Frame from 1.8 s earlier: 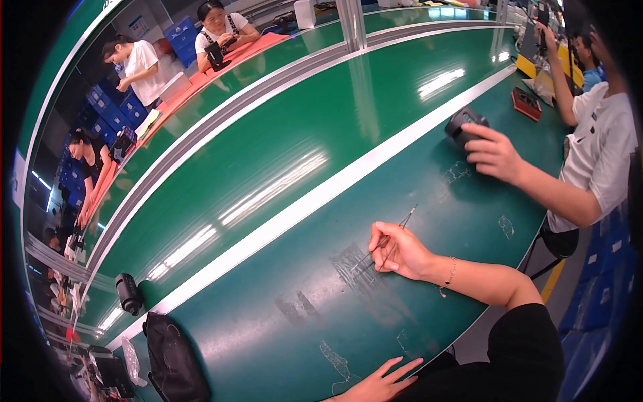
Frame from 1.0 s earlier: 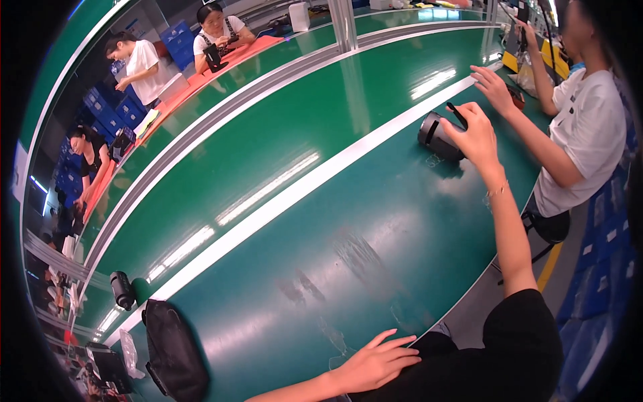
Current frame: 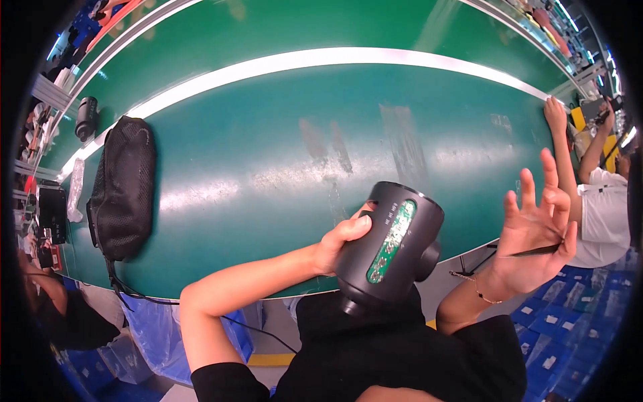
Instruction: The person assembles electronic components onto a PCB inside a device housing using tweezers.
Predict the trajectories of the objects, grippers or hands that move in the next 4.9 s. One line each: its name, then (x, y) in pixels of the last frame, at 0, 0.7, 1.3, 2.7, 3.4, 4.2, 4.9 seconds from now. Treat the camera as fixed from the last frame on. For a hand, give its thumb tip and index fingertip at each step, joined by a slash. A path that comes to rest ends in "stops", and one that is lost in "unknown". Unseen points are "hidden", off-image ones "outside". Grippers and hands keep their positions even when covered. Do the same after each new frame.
black metal tweezers: (532, 251) (471, 261) (469, 257) (472, 251) (474, 250) (440, 118) (437, 119)
black cylindrical device housing: (390, 246) (383, 259) (385, 257) (385, 259) (385, 258) (292, 49) (239, 27)
left hand: (367, 214)/(403, 204) (378, 208)/(415, 242) (378, 206)/(414, 236) (380, 210)/(413, 231) (377, 208)/(411, 230) (297, 27)/(264, 38) (348, 105)/(329, 61)
right hand: (581, 215)/(554, 174) (436, 243)/(462, 251) (428, 229)/(459, 246) (442, 224)/(463, 235) (438, 217)/(461, 232) (421, 99)/(418, 119) (419, 102)/(417, 120)

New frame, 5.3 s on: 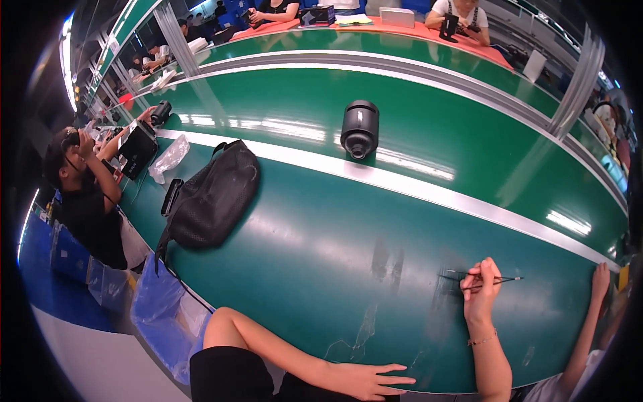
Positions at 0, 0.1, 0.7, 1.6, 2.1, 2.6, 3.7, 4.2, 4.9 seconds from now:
left hand: (371, 397)/(395, 396) (369, 396)/(395, 396) (369, 396)/(392, 396) (370, 394)/(386, 394) (373, 393)/(376, 390) unknown
right hand: (487, 260)/(478, 274) (488, 262)/(479, 278) (484, 268)/(476, 283) stops

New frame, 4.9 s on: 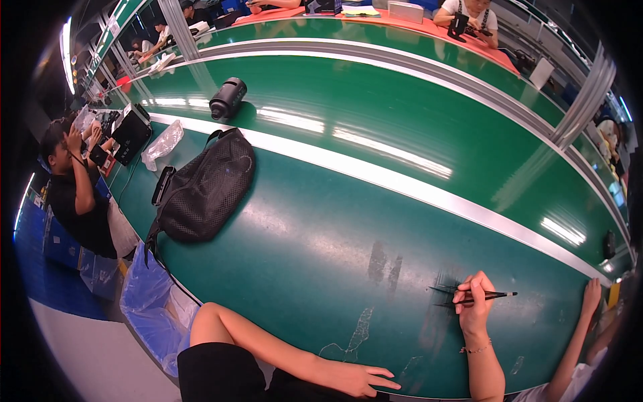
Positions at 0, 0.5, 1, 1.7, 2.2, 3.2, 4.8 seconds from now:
left hand: (362, 390)/(362, 389) (362, 392)/(362, 389) (361, 392)/(361, 389) (362, 393)/(361, 389) (362, 393)/(361, 389) (368, 400)/(370, 398) outside

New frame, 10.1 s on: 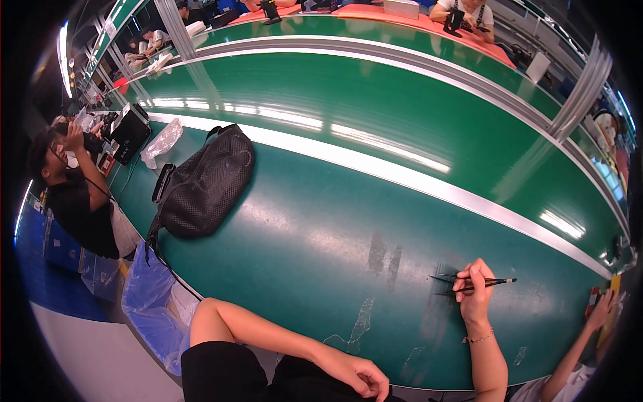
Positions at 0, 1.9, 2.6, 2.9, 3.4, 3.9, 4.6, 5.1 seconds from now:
black metal tweezers: (480, 282) (481, 279) (535, 282) (569, 288) (560, 295) (537, 308) (419, 344) (423, 350)
black cylindrical device housing: hidden (566, 298) (566, 298) (547, 295) (550, 290) (393, 274) (365, 330) (366, 332)
left hand: (373, 399)/outside outside/(369, 398) (371, 399)/(377, 394) (363, 397)/(360, 394) (350, 400)/(362, 401) (396, 275)/(400, 235) (365, 291)/(403, 314) (369, 294)/(405, 320)
right hand: (476, 266)/(466, 279) (474, 259)/(463, 274) (528, 265)/(513, 253) (564, 290)/(573, 282) (541, 304)/(566, 285) (437, 307)/(458, 263) (413, 348)/(428, 332) (405, 333)/(427, 344)

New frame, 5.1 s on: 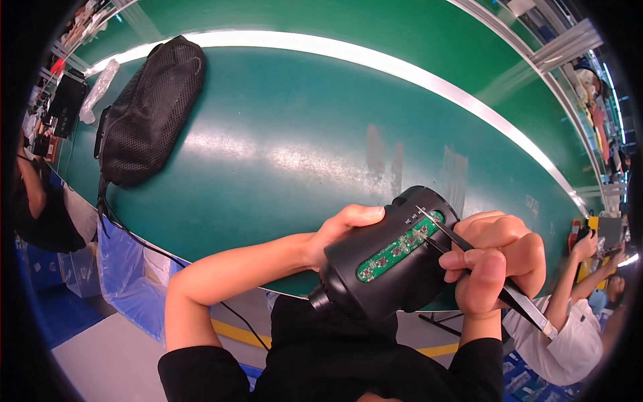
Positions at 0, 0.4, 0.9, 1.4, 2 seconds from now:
right hand: (466, 252)/(488, 263) (473, 242)/(478, 256) (500, 255)/(490, 251) (476, 246)/(478, 253) (502, 247)/(490, 247)

